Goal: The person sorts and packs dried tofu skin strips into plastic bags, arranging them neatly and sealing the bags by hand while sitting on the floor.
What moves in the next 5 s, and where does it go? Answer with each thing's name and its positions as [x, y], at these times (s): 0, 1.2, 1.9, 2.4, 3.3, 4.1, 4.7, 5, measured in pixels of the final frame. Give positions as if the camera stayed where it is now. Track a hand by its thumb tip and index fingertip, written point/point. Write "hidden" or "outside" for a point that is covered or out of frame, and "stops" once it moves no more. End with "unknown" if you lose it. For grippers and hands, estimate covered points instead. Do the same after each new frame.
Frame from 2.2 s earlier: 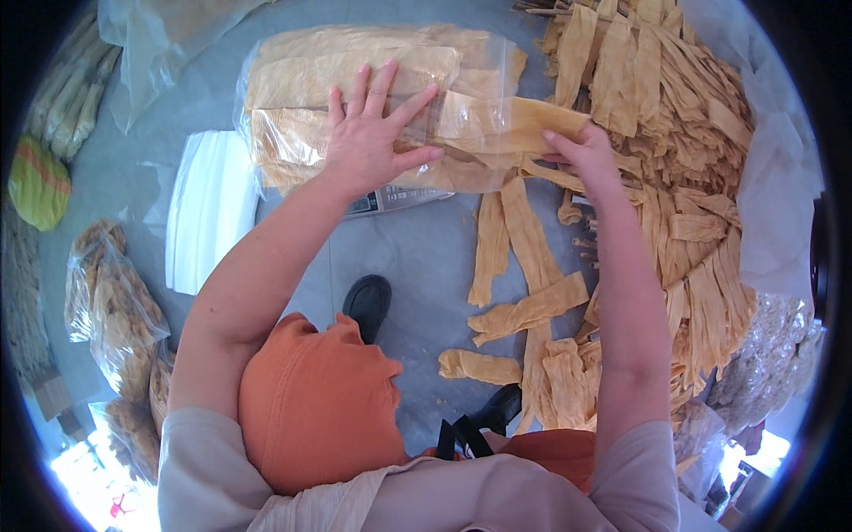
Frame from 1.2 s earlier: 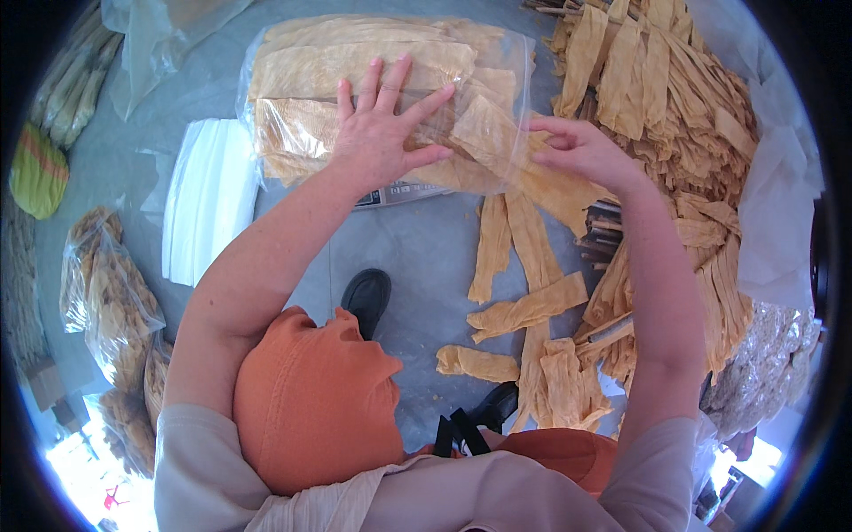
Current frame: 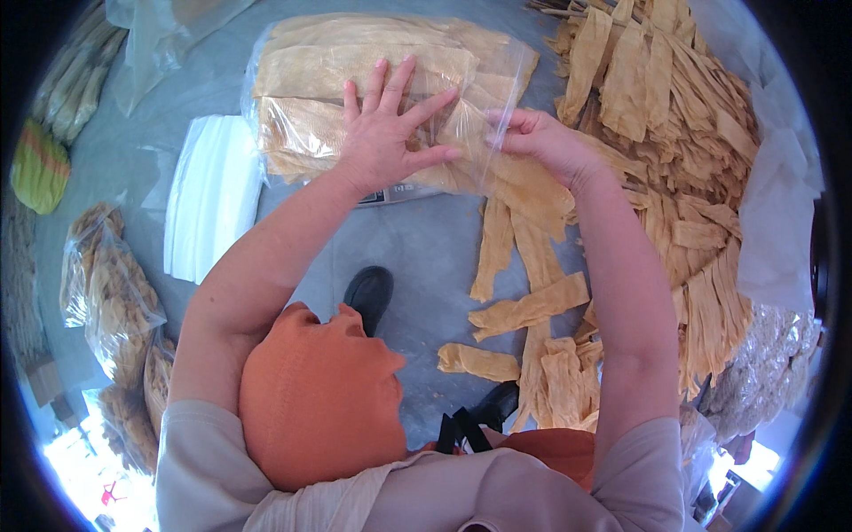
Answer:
wide dried tofu skin strip: [511, 170] [518, 172] [495, 138] [504, 147] [498, 158] [514, 163] stops
left hand: [451, 151]/[452, 90] [511, 108]/[501, 100] [433, 87]/[447, 58] [421, 84]/[421, 53] [435, 97]/[434, 63] [466, 96]/[461, 91] [483, 107]/[480, 95] [504, 138]/[496, 122]
right hand: [489, 133]/[476, 115] [507, 136]/[501, 119] [532, 147]/[533, 134] [515, 139]/[500, 105] [484, 128]/[477, 109] [534, 170]/[531, 153] [521, 138]/[516, 129] [523, 147]/[517, 135]

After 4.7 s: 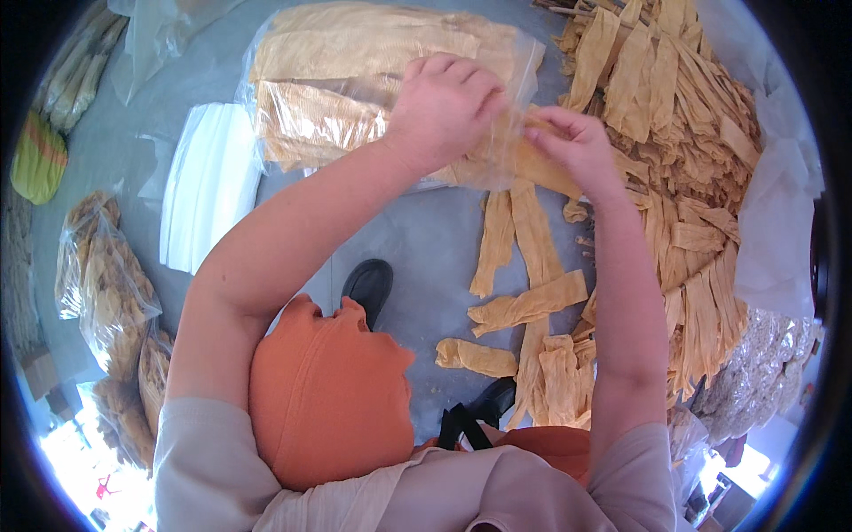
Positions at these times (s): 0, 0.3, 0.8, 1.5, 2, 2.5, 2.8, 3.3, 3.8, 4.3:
wide dried tofu skin strip: [527, 157] [528, 162] [466, 109] [468, 120] [465, 123] [468, 113] [455, 123] [453, 123] [454, 109] [432, 98]
left hand: [496, 101]/[493, 89] [516, 134]/[508, 117] [524, 130]/[526, 114] [417, 125]/[396, 69] [411, 119]/[400, 79] [408, 120]/[402, 78] [418, 132]/[402, 78] [443, 152]/[445, 100] [449, 151]/[449, 97] [462, 160]/[467, 107]
right hand: [532, 134]/[526, 125] [533, 143]/[528, 131] [520, 126]/[509, 113] [497, 116]/[497, 110] [489, 135]/[485, 114] [492, 125]/[463, 75] [449, 124]/[417, 84] [428, 96]/[407, 78] [479, 119]/[471, 90] [488, 125]/[485, 105]

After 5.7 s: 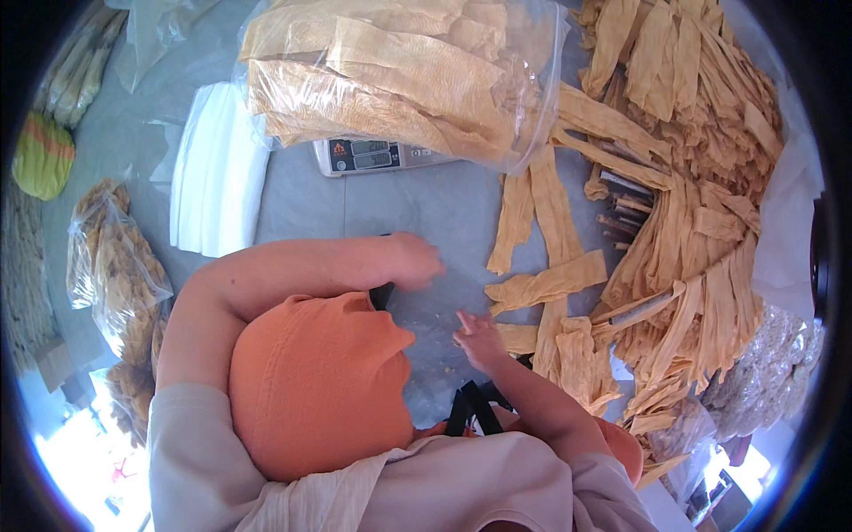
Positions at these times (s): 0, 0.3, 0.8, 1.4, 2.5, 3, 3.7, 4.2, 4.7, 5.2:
clear plastic bag of dried tofu skin: [399, 74] [399, 74] [404, 48] [598, 221] [471, 293] [470, 437] [465, 449] [474, 463] [481, 431] [472, 399]
left hand: [420, 283]/[432, 275] [435, 301]/[431, 295] [550, 69]/[541, 10] unknown
right hand: [465, 340]/[456, 330] [478, 329]/[469, 314] [469, 304]/[464, 290] [741, 378]/[737, 291] [503, 423]/[530, 384] outside [560, 514]/[542, 520] [571, 529]/[559, 530] [630, 410]/[628, 398] [609, 413]/[608, 402]

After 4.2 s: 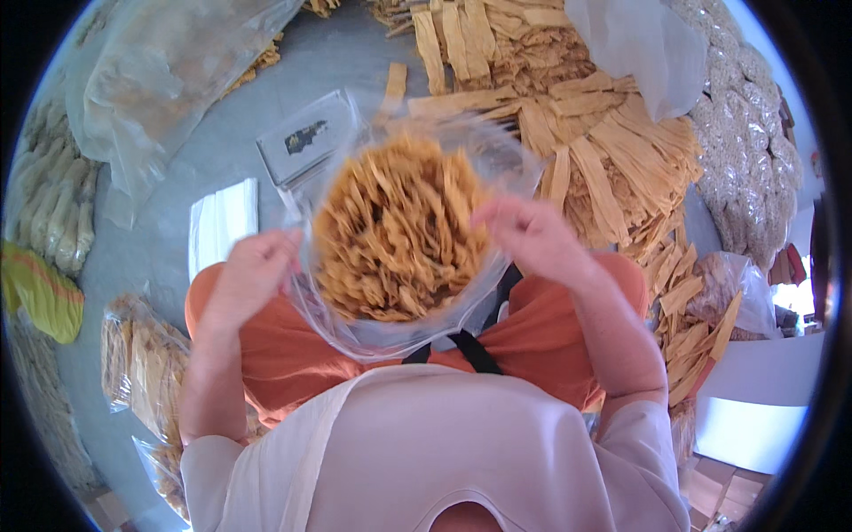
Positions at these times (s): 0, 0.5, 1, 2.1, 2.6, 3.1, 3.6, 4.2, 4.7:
clear plastic bag of dried tofu skin: [402, 233] [413, 238] [402, 230] [386, 237] [408, 238] [411, 238] [407, 217] [403, 260] [373, 295]
left hand: [290, 235]/[288, 265] [468, 235]/[464, 217] [467, 263]/[471, 256] [452, 269]/[452, 262] [431, 267]/[426, 266] [425, 264]/[440, 243] [277, 178]/[286, 213] [287, 199]/[288, 228] [279, 263]/[268, 239]
right hand: [498, 224]/[482, 223] [490, 168]/[499, 174] [467, 169]/[479, 178] [435, 185]/[447, 195] [437, 172]/[438, 178] [439, 161]/[438, 171] [460, 173]/[471, 184] [490, 221]/[502, 195] [387, 242]/[388, 204]

